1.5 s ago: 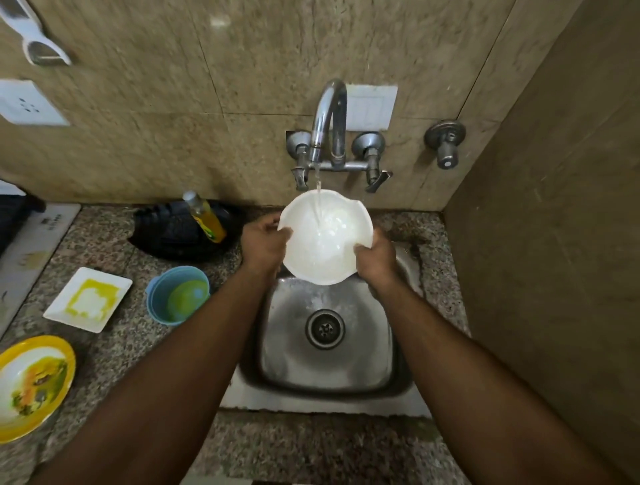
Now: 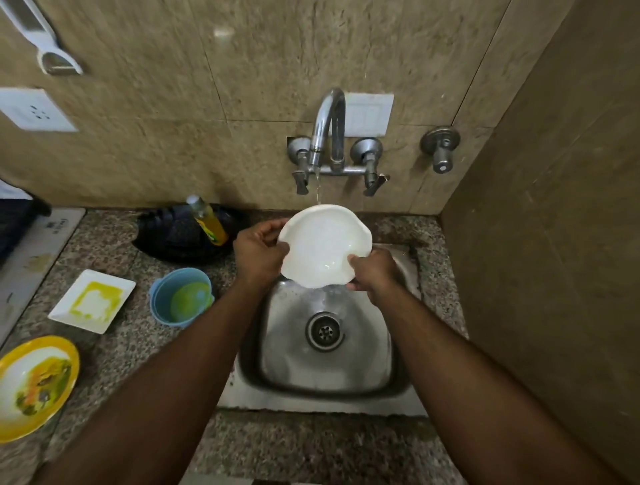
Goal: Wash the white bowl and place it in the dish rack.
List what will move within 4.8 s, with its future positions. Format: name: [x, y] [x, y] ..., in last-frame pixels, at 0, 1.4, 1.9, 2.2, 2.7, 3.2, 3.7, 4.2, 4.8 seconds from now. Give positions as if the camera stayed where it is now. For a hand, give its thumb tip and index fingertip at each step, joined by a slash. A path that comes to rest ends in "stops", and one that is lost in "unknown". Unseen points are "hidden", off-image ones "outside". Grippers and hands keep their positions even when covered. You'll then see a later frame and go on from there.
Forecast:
white bowl: [324, 246] [301, 277] [295, 277] [281, 278] [290, 258] [300, 247] [281, 268] [261, 275] [249, 283]
left hand: [284, 251]/[286, 224] [277, 266]/[271, 266] [271, 267]/[270, 265] [261, 265]/[262, 262] [267, 265]/[262, 267] [274, 252]/[266, 260] [253, 259]/[252, 268] [240, 289]/[239, 271] [209, 298]/[220, 277]
right hand: [350, 257]/[355, 256] [375, 185]/[378, 183] [324, 266]/[328, 263] [319, 271]/[316, 257] [335, 247]/[325, 231] [347, 238]/[337, 221] [334, 268]/[323, 253] [316, 272]/[308, 273] [309, 269]/[300, 268]

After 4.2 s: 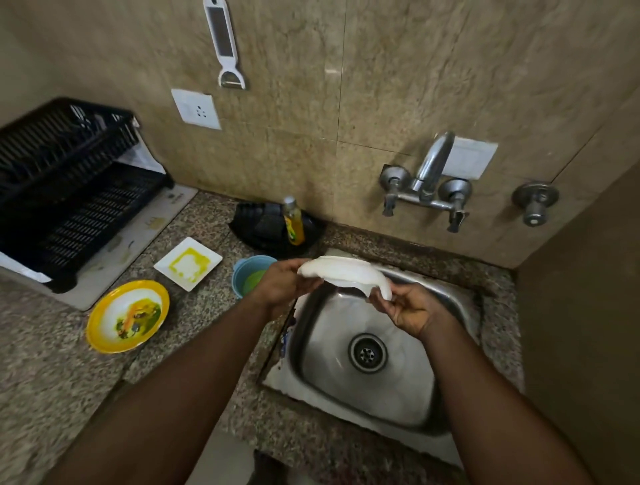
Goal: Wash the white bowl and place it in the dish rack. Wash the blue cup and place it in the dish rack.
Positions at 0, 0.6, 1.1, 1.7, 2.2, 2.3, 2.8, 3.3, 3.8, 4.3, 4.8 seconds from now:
white bowl: [345, 273] [341, 277] [199, 227] [134, 201] [126, 187] [125, 187] [120, 197] [120, 196] [120, 197] [117, 193] [117, 193]
left hand: [315, 283]/[316, 268] [289, 283]/[300, 269] [155, 225]/[167, 219] [60, 184]/[67, 159] [57, 170]/[69, 150] [58, 170]/[70, 150] [58, 169]/[70, 149] [58, 169]/[70, 148] [59, 170]/[69, 146] [89, 216]/[96, 200] [193, 296]/[196, 286]
right hand: [384, 288]/[374, 288] [379, 283]/[369, 280] [216, 218]/[223, 219] [142, 200]/[157, 195] [126, 182]/[140, 178] [124, 183]/[137, 178] [118, 186]/[139, 186] [127, 190]/[131, 191] [124, 195]/[126, 194] [136, 220]/[135, 216] [209, 281]/[206, 287]

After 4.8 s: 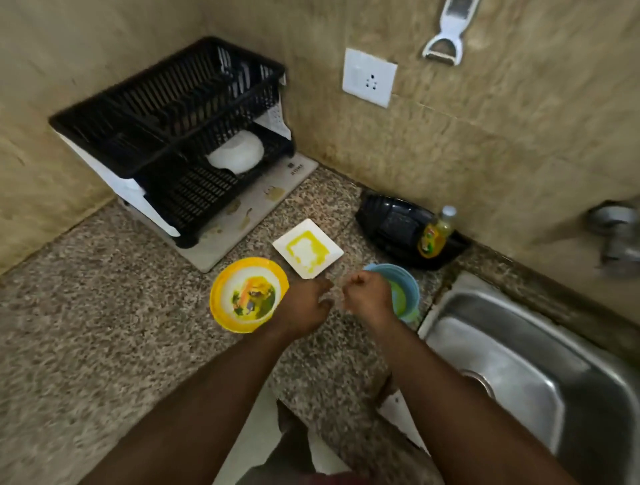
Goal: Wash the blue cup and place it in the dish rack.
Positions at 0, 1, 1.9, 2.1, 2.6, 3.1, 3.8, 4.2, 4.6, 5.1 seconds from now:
blue plastic cup: [396, 293] [484, 317] [557, 321] [550, 314] [503, 298] [520, 305] [544, 313] [541, 330] stops
left hand: [331, 303]/[329, 288] [471, 310]/[467, 320] [566, 318]/[545, 315] [573, 310]/[539, 310] [493, 297]/[469, 306] [529, 303]/[497, 313] [596, 297]/[550, 304] [572, 315]/[565, 334] [557, 337]/[555, 328] [581, 332]/[570, 329]
right hand: [347, 288]/[341, 293] [544, 346]/[541, 341] outside outside [593, 327]/[595, 331] [609, 323]/[603, 318] [599, 341]/[587, 334] [596, 325]/[590, 333] [600, 327]/[592, 335] [597, 322]/[592, 335]

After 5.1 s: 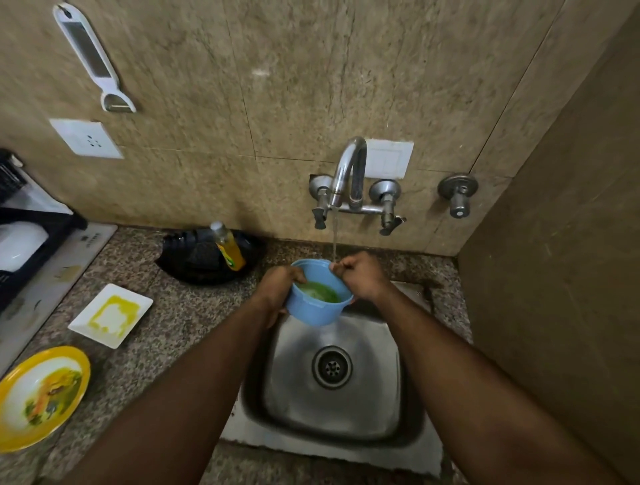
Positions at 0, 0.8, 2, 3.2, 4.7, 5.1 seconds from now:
blue plastic cup: [319, 292] [325, 286] [336, 288] [352, 275] [329, 293] [321, 291]
left hand: [306, 280]/[310, 281] [310, 288]/[313, 273] [325, 273]/[327, 275] [329, 261]/[343, 259] [311, 262]/[314, 273] [318, 268]/[317, 278]
right hand: [331, 266]/[333, 277] [344, 261]/[352, 277] [350, 260]/[354, 275] [365, 243]/[389, 251] [330, 337]/[334, 337] [351, 309]/[350, 310]

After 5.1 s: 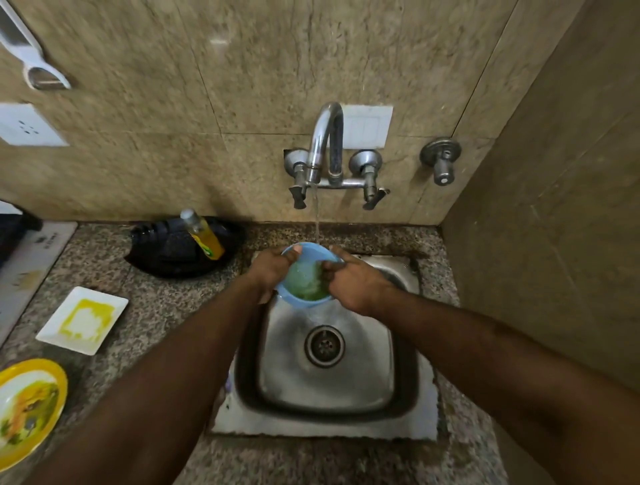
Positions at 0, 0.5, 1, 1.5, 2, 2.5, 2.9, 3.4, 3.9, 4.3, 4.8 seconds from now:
blue plastic cup: [307, 274] [306, 282] [308, 285] [310, 279] [311, 279] [312, 274] [327, 270] [328, 287] [316, 301] [304, 273] [308, 250]
left hand: [302, 250]/[301, 260] [286, 285]/[296, 273] [290, 296]/[300, 276] [291, 288]/[299, 271] [296, 292]/[304, 274] [298, 278]/[301, 269] [308, 282]/[313, 279] [316, 284]/[315, 277] [313, 274]/[317, 288] [282, 255]/[313, 265] [300, 241]/[309, 243]
right hand: [339, 289]/[338, 290] [341, 293]/[337, 295] [334, 301]/[336, 296] [354, 284]/[346, 284] [351, 290]/[343, 288] [345, 285]/[340, 283] [344, 292]/[345, 290] [343, 311]/[338, 310] [323, 291]/[318, 291] [315, 316]/[303, 283] [314, 282]/[316, 281]

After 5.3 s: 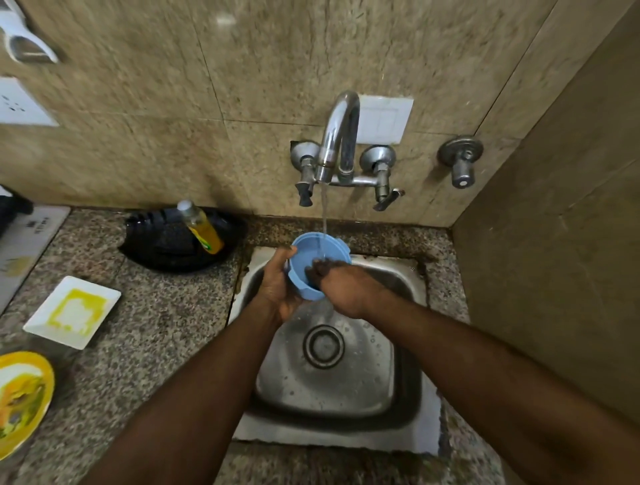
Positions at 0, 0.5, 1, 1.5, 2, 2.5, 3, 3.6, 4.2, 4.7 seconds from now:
blue plastic cup: [318, 264] [329, 247] [329, 248] [320, 270] [314, 285] [324, 288] [332, 273] [338, 264] [328, 270] [325, 271]
left hand: [298, 253]/[315, 257] [302, 250]/[318, 253] [304, 258]/[308, 225] [301, 265]/[306, 261] [295, 271]/[298, 271] [322, 266]/[296, 271] [332, 275]/[316, 264] [329, 287]/[311, 256] [318, 300]/[313, 273] [343, 307]/[348, 297]
right hand: [323, 286]/[313, 266] [317, 285]/[307, 265] [330, 285]/[330, 284] [337, 279]/[339, 261] [328, 279]/[332, 274] [335, 266]/[333, 267] [353, 255]/[351, 249] [362, 252]/[356, 242] [347, 257]/[340, 253] [350, 264]/[345, 256]

